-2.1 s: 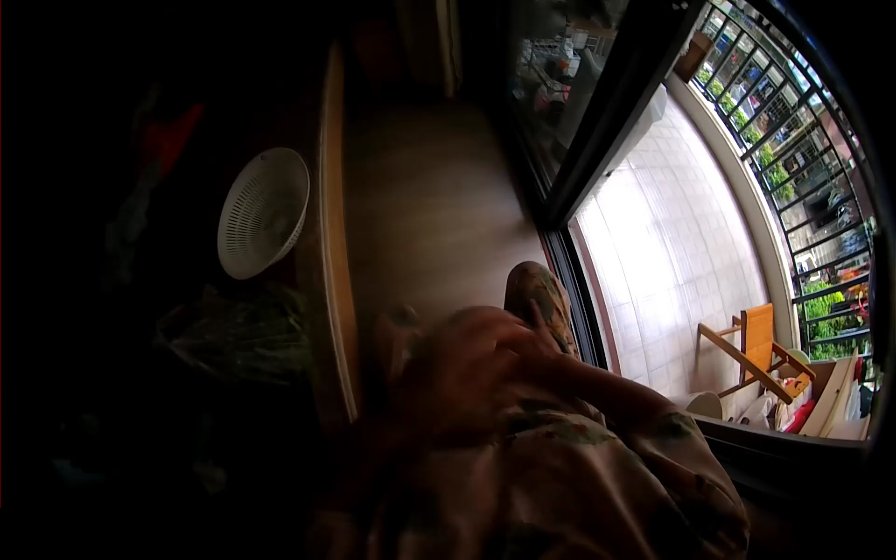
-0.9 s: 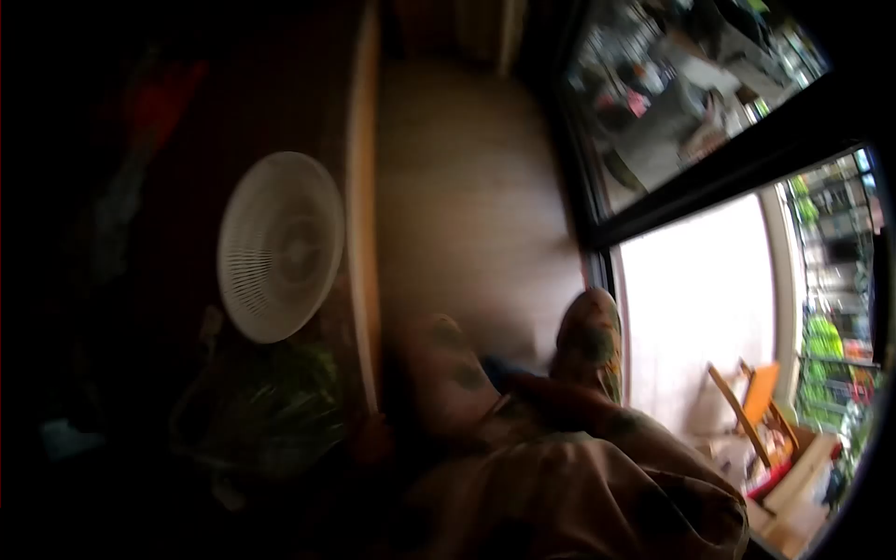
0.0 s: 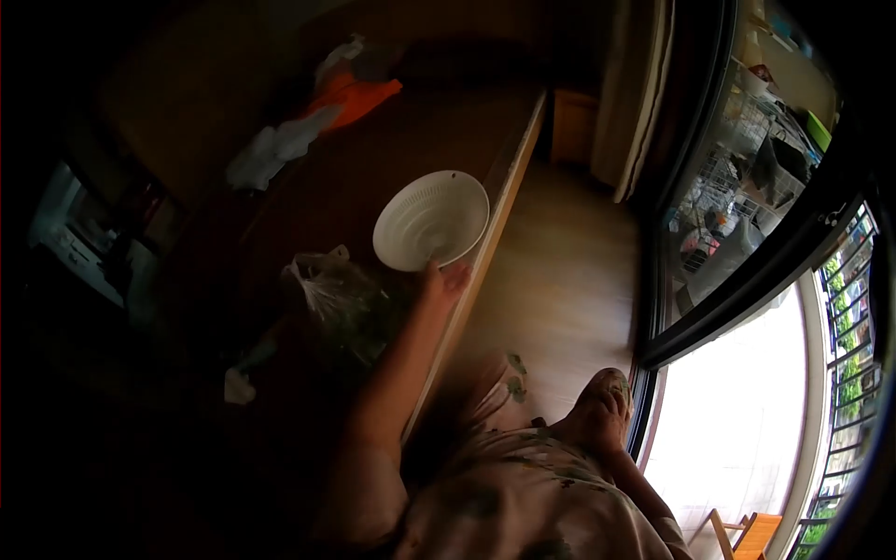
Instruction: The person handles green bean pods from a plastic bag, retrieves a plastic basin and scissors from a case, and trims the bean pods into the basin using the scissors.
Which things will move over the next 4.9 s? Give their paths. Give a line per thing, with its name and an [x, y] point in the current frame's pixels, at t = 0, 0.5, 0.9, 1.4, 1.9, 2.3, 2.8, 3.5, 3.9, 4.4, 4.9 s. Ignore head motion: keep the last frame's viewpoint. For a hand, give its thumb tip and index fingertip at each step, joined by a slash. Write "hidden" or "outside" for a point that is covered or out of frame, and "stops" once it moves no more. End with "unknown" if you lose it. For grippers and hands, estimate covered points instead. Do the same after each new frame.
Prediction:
clear plastic bag of green bean pods: [347, 308] [347, 308] [347, 308] [347, 308] [349, 334] [360, 331] [358, 337] [372, 358] [367, 342] [378, 342] [370, 343]
left hand: [430, 252]/[456, 265] [402, 262]/[421, 272] [333, 279]/[333, 262] [325, 329]/[312, 302] [314, 379]/[299, 359] [300, 385]/[273, 372] [326, 358]/[307, 348] [299, 329]/[306, 327] [287, 292]/[288, 299] [314, 318]/[321, 325] [301, 313]/[310, 317]
right hand: [588, 418]/[593, 402] [585, 418]/[589, 403] [588, 416]/[590, 403] [444, 369]/[433, 340] [371, 318]/[373, 309] [345, 350]/[332, 327] [356, 327]/[361, 324] [418, 341]/[430, 345] [422, 282]/[418, 284] [452, 287]/[459, 273] [410, 311]/[405, 298]

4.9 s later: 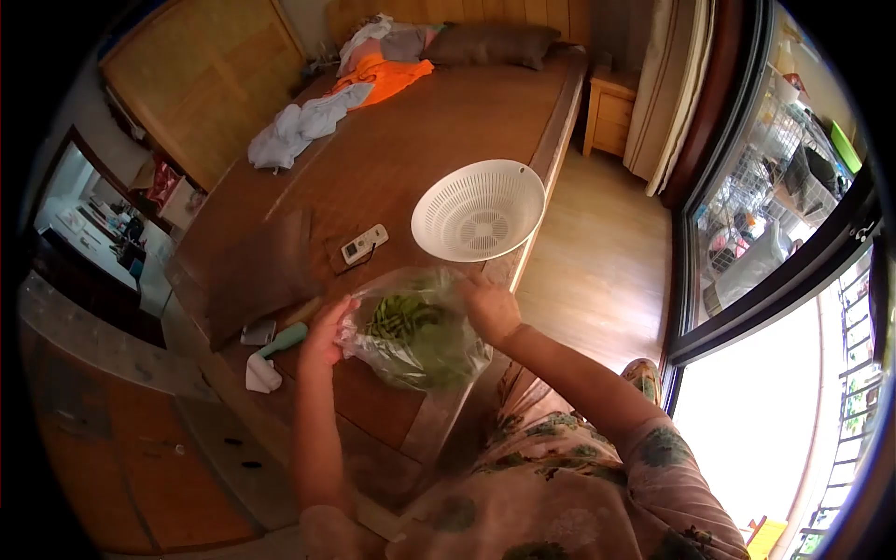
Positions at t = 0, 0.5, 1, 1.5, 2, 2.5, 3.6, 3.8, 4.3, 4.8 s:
clear plastic bag of green bean pods: [417, 332] [428, 332] [428, 328] [427, 328] [442, 323] stops
green bean pod: hidden hidden hidden hidden hidden [403, 290] [646, 394] [634, 399] hidden hidden
left hand: [344, 300]/[353, 304] [377, 290]/[371, 278] [419, 413]/[426, 398] [404, 318]/[403, 295] [425, 299]/[429, 287] [398, 302]/[402, 292] [629, 387]/[632, 387] [620, 399]/[622, 397] [619, 415]/[604, 428] [612, 416]/[601, 428]
right hand: [467, 300]/[462, 286] [492, 278]/[490, 282] [501, 274]/[499, 278] [465, 327]/[450, 304] [498, 333]/[485, 319] [545, 371]/[538, 363] [665, 398]/[657, 393] [647, 403]/[643, 399] [628, 421]/[621, 423] [628, 417]/[620, 415]

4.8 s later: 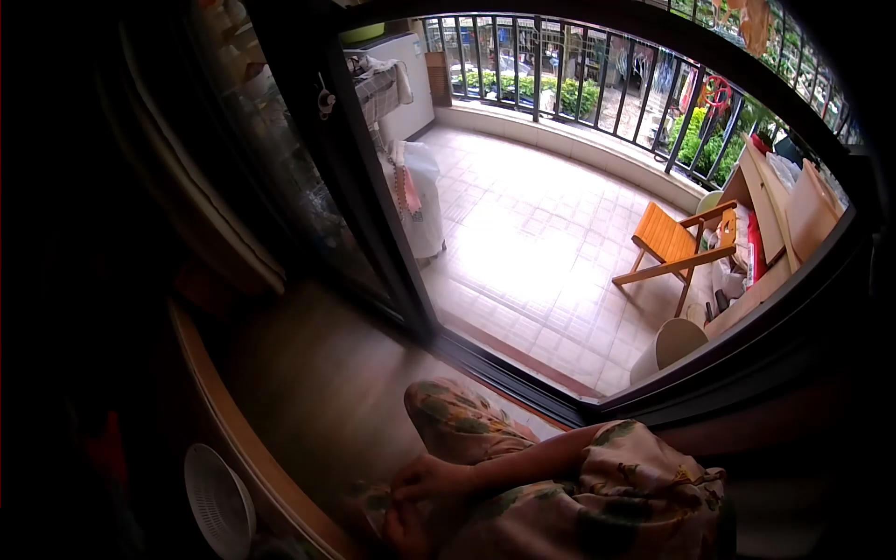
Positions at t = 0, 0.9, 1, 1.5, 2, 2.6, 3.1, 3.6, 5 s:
left hand: [400, 500]/[415, 506] [395, 502]/[406, 501] [398, 502]/[405, 501] [414, 483]/[416, 485] [422, 474]/[411, 468] [381, 494]/[405, 501] [384, 502]/[395, 506] [379, 503]/[394, 505] [399, 503]/[407, 498]
right hand: [398, 496]/[397, 498] [389, 496]/[391, 498] [390, 497]/[391, 499] [390, 483]/[391, 488] [395, 485]/[396, 491] [388, 479]/[400, 490] [384, 485]/[387, 494] [384, 489]/[386, 495] [406, 494]/[411, 490]

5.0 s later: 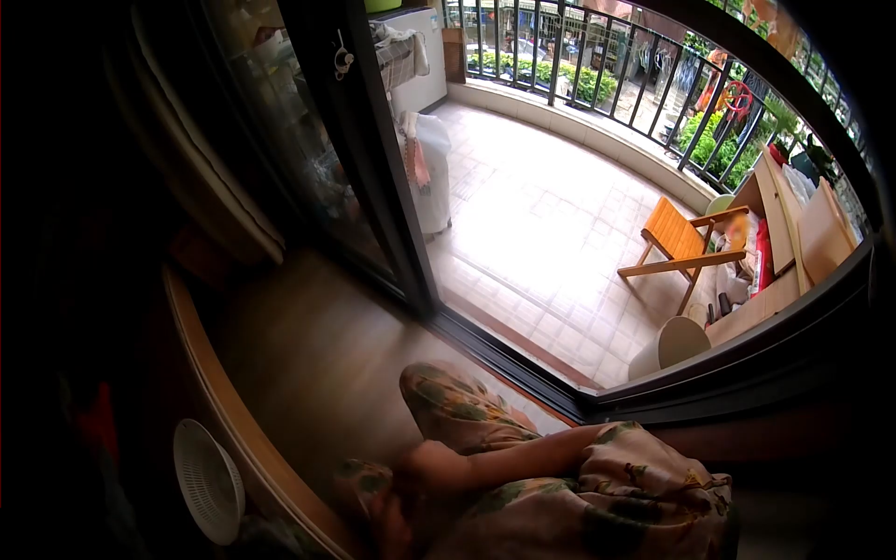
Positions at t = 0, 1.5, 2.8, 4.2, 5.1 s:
green bean pod: hidden [386, 470] [393, 486] [392, 472] [394, 456]
left hand: [392, 489]/[399, 484] [401, 481]/[400, 479] [390, 491]/[399, 504] [390, 481]/[409, 493] [399, 487]/[408, 481]
right hand: [400, 482]/[405, 477] [392, 470]/[391, 469] [401, 486]/[390, 483] [398, 481]/[392, 476] [397, 458]/[398, 458]

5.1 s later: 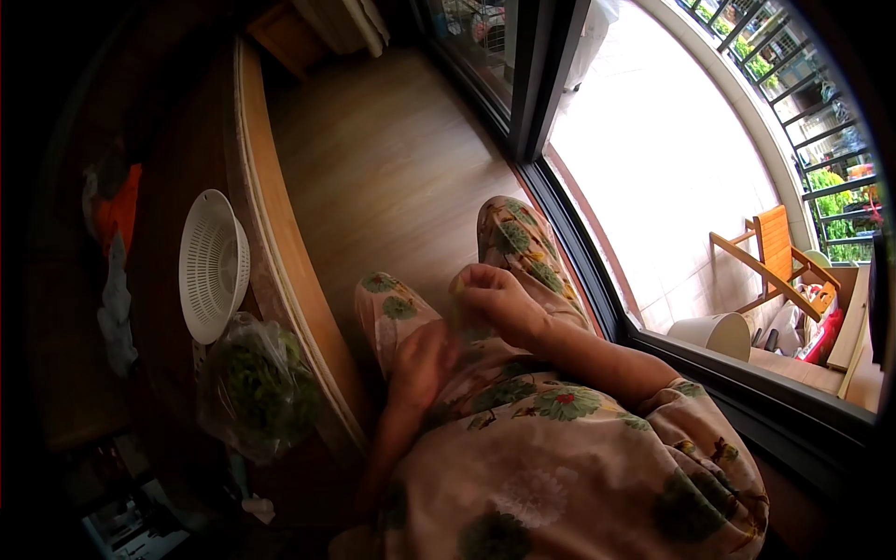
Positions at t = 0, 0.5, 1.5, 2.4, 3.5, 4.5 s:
green bean pod: [456, 290] [443, 293] [441, 295] [425, 305] [411, 328] [434, 304]
left hand: [438, 330]/[451, 326] [441, 326]/[443, 323] [422, 319]/[439, 337] [440, 322]/[453, 335] [442, 336]/[454, 336] [186, 296]/[191, 286]
right hand: [458, 295]/[460, 295] [448, 317]/[452, 318] [443, 316]/[440, 322] [448, 313]/[450, 320] [447, 324]/[451, 327] [456, 303]/[457, 306]

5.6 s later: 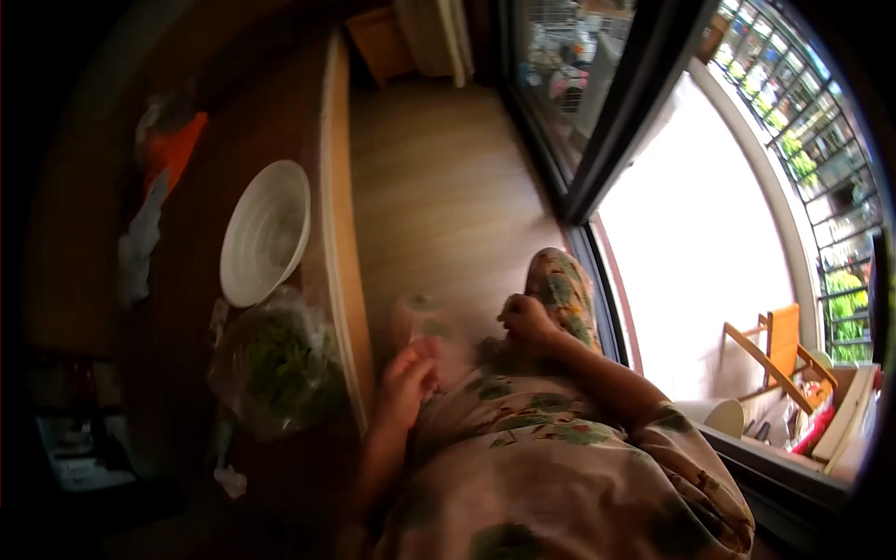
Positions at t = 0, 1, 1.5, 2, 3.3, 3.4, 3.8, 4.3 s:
left hand: [423, 354]/[431, 343] [346, 343]/[348, 327] [278, 363]/[274, 359] [281, 354]/[278, 360] [83, 166]/[101, 130] [134, 108]/[149, 88] [188, 70]/[191, 61] [190, 61]/[191, 53]
right hand: [501, 320]/[503, 320] [513, 309]/[519, 318] [481, 340]/[483, 341] [456, 347]/[455, 347] unknown

